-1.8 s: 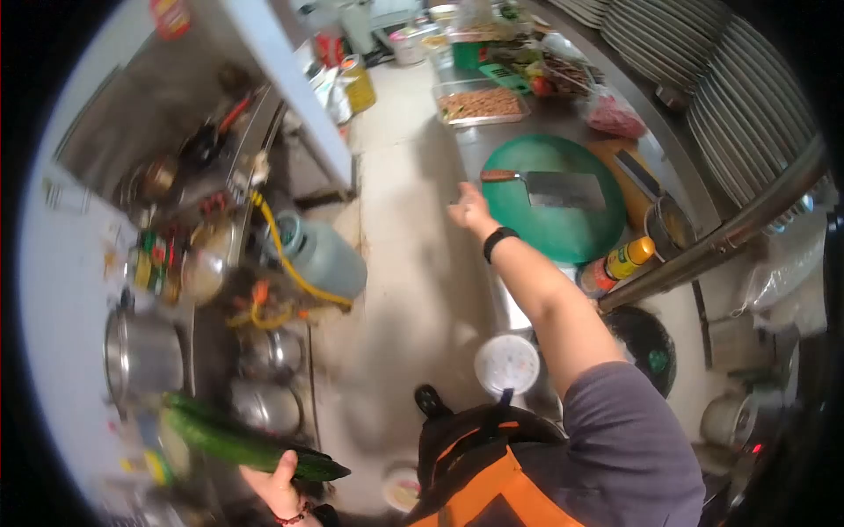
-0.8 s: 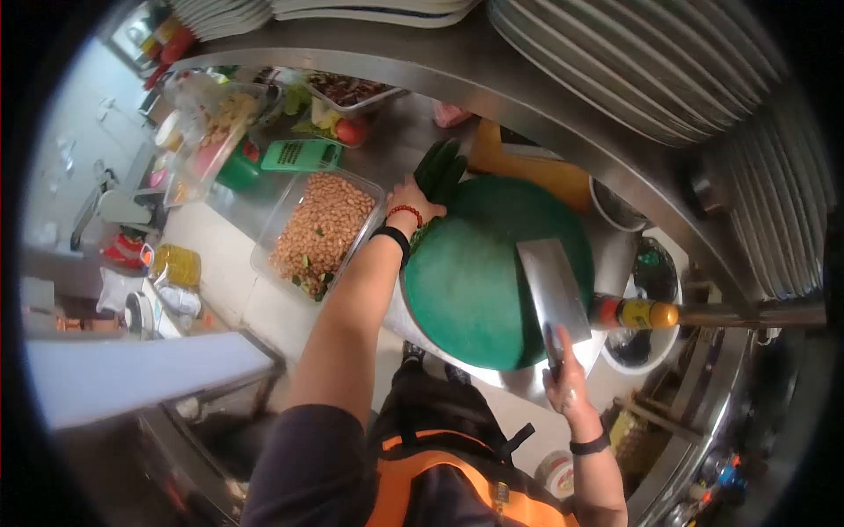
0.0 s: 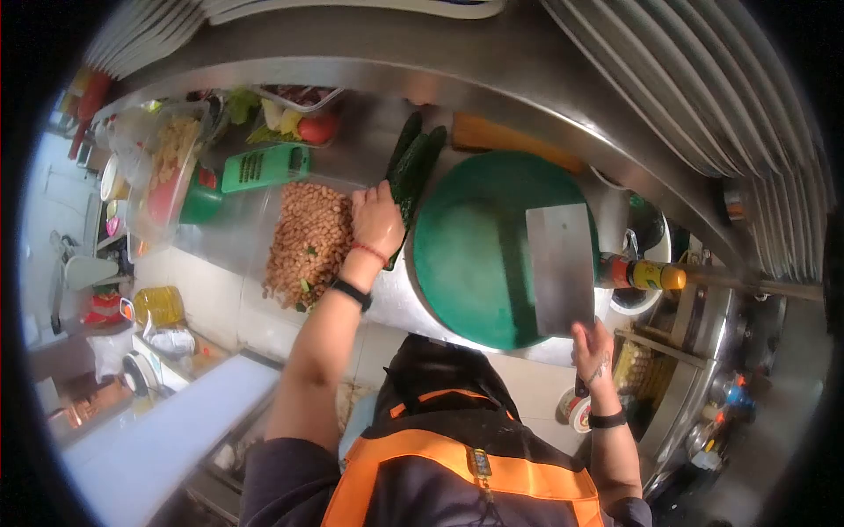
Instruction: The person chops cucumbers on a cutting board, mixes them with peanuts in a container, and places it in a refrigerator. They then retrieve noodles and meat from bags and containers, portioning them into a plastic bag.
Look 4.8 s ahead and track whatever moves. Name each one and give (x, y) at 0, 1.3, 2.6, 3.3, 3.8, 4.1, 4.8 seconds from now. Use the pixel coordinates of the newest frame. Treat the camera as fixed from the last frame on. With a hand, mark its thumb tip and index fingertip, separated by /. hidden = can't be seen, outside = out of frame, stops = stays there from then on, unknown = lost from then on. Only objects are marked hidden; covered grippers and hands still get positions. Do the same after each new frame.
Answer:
steel cleaver with wooden handle: (562, 270) (604, 301) (689, 383) (648, 348) (540, 273) (527, 270) (502, 273)
single cucumber: hidden (539, 271) (648, 280) (586, 284) (502, 269) (500, 263) (493, 270)
left hand: (395, 209)/(387, 183) (532, 267)/(525, 265) (665, 326)/(662, 321) (586, 315)/(584, 302) (497, 283)/(511, 274) (494, 267)/(501, 258) (484, 279)/(490, 273)
right hand: (578, 326)/(581, 324) (622, 351)/(628, 342) (682, 414)/(684, 411) (665, 394)/(670, 388) (578, 321)/(585, 313) (561, 319)/(567, 311) (538, 321)/(543, 314)

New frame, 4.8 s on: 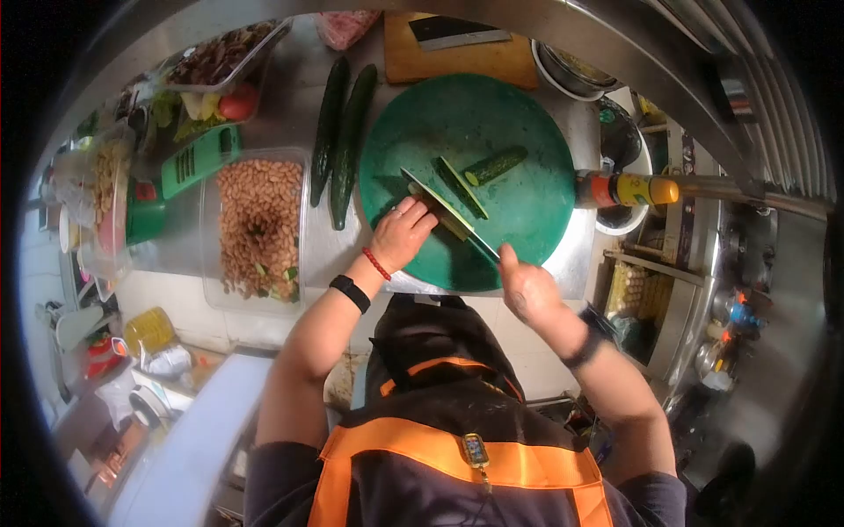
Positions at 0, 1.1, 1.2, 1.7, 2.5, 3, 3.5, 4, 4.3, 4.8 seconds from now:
steel cleaver with wooden handle: (451, 216) (589, 147) (599, 156) (479, 229) (407, 247) (460, 218) (475, 222) (467, 237) (432, 259) (521, 215)
single cucumber: (442, 215) (492, 192) (495, 202) (451, 229) (412, 251) (416, 254) (396, 252) (420, 247) (427, 240) (446, 225)
left hand: (427, 228)/(433, 219) (519, 179)/(516, 166) (496, 219)/(505, 202) (427, 238)/(436, 227) (390, 264)/(393, 258) (407, 242)/(407, 225) (368, 234)/(374, 220) (388, 254)/(384, 240) (395, 262)/(403, 253) (429, 244)/(459, 189)
right hand: (507, 270)/(512, 261) (616, 221)/(624, 203) (622, 230)/(630, 214) (537, 278)/(543, 267) (475, 300)/(472, 285) (508, 278)/(512, 258) (508, 278)/(507, 263) (510, 301)/(519, 284) (492, 310)/(494, 299) (555, 293)/(563, 277)

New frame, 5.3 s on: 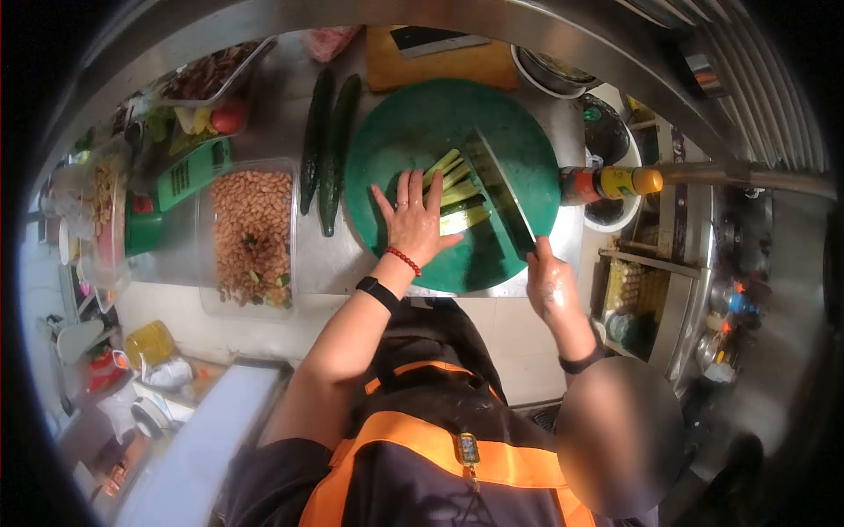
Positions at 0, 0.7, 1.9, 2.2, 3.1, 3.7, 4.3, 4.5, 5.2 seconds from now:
steel cleaver with wooden handle: (501, 192) (463, 188) (420, 212) (462, 248) (466, 215) (303, 225) (515, 244) (570, 289) (436, 279)
single cucumber: (451, 198) (409, 222) (442, 204) (461, 190) (453, 199) (291, 207) (255, 231) stops
left hand: (453, 231)/(432, 173) (408, 256)/(389, 202) (327, 173)/(330, 158) (466, 260)/(480, 234) (482, 201)/(478, 167) (262, 284)/(260, 250) (364, 313)/(363, 300) (408, 317)/(407, 304) (391, 393)/(394, 385)
right hand: (530, 257)/(536, 248) (481, 265)/(491, 255) (472, 284)/(476, 272) (530, 287)/(532, 281) (468, 259)/(469, 265) (279, 314)/(287, 315) (503, 327)/(505, 327) (555, 360)/(556, 361) (475, 439)/(478, 439)

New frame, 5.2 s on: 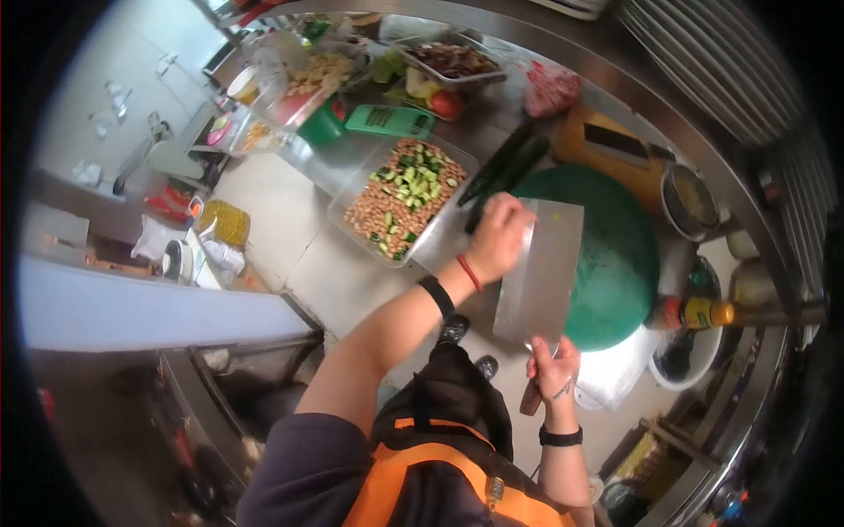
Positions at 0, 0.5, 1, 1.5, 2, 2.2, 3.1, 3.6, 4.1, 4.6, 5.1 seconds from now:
steel cleaver with wooden handle: (541, 274) (574, 236) (570, 239) (570, 239) (570, 239) (570, 239) (570, 239) (570, 239) (570, 239) hidden hidden
clear container of peanuts: (404, 198) (407, 196) (404, 193) (397, 191) (397, 191) (397, 191) (406, 177) (368, 172) (254, 198) (139, 184) (119, 212)
clear container of noodle salad: (253, 136) (253, 136) (253, 136) (253, 136) (251, 119) (253, 119) (257, 119) (257, 119) hidden hidden hidden
left hand: (518, 230)/(528, 219) (339, 169)/(345, 163) (303, 137)/(306, 134) (254, 151)/(255, 147) (218, 124)/(210, 130) (217, 122)/(210, 126) (286, 121)/(293, 118) (250, 142)/(254, 131) (120, 230)/(139, 209) (108, 192)/(110, 188) (108, 189)/(109, 193)
right hand: (537, 338)/(538, 343) (491, 224)/(496, 230) (419, 193)/(421, 191) (387, 196)/(390, 193) (247, 94)/(259, 91) (237, 88)/(255, 85) (345, 150)/(352, 144) (290, 142)/(290, 143) (147, 209)/(148, 210) (117, 151)/(120, 151) (123, 149)/(123, 149)

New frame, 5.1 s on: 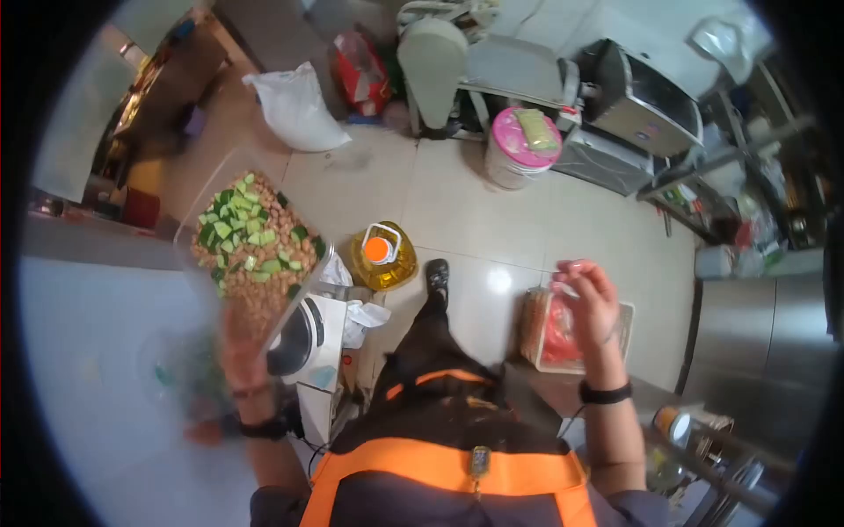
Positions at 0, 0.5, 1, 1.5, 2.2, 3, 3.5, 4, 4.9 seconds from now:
clear container of peanuts: (253, 245) (290, 44) (293, 32) (301, 10) (200, 109) (204, 32) (197, 13) (165, 41) (204, 25)
left hand: (242, 338)/(237, 302) (303, 7)/(294, 15) outside/(303, 3) outside (176, 103)/(175, 108) (189, 9)/(186, 19) outside/(191, 1) (154, 40)/(154, 42) (183, 32)/(185, 33)
right hand: (574, 270)/(574, 264) outside outside outside (191, 82)/(193, 85) outside outside (168, 27)/(168, 29) (194, 24)/(193, 25)

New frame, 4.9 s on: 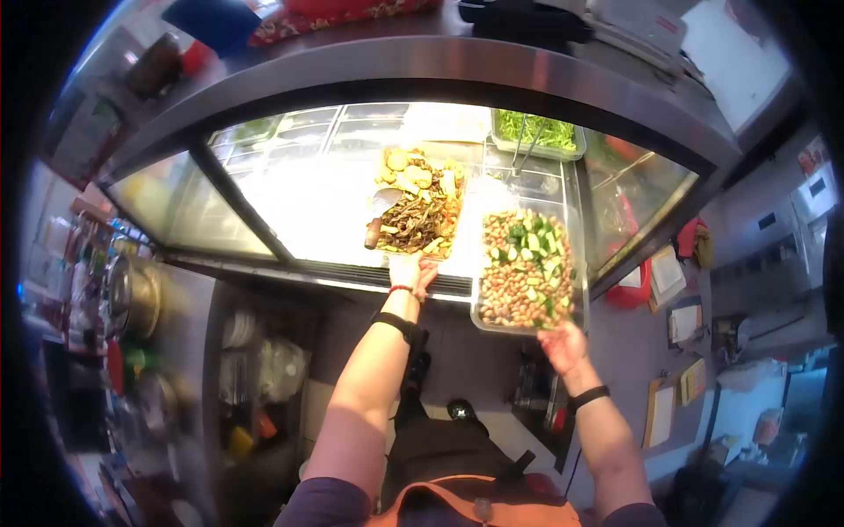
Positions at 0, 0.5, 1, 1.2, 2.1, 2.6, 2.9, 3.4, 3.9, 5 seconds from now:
clear container of peanuts: (526, 267) (507, 261) stops
clear container of mixed brown and yellow food: (417, 200) (371, 207) (366, 203) (364, 197) hidden hidden (389, 135) (389, 135) (389, 135) hidden
clear container of pale food slices: (446, 123) (446, 133) (447, 143) (455, 144) hidden hidden (474, 141) stops
clear container of green beans: (253, 130) (253, 130) (253, 130) (253, 130) hidden hidden hidden (265, 158) (271, 159) (356, 184)
left hand: (418, 257)/(421, 258) (342, 219)/(342, 221) (336, 221)/(335, 225) (337, 222)/(336, 225) (355, 160)/(357, 162) (360, 163)/(360, 164) (305, 311)/(313, 303) (253, 372)/(256, 370) (249, 355)/(253, 354) (293, 318)/(304, 307)
right hand: (562, 323)/(555, 325) (401, 183)/(401, 187) (425, 147)/(427, 148) (433, 147)/(435, 149) (404, 194)/(404, 194) (406, 260)/(407, 253) (275, 206)/(282, 200) (244, 203)/(240, 187) (245, 187)/(252, 185) (339, 244)/(346, 242)

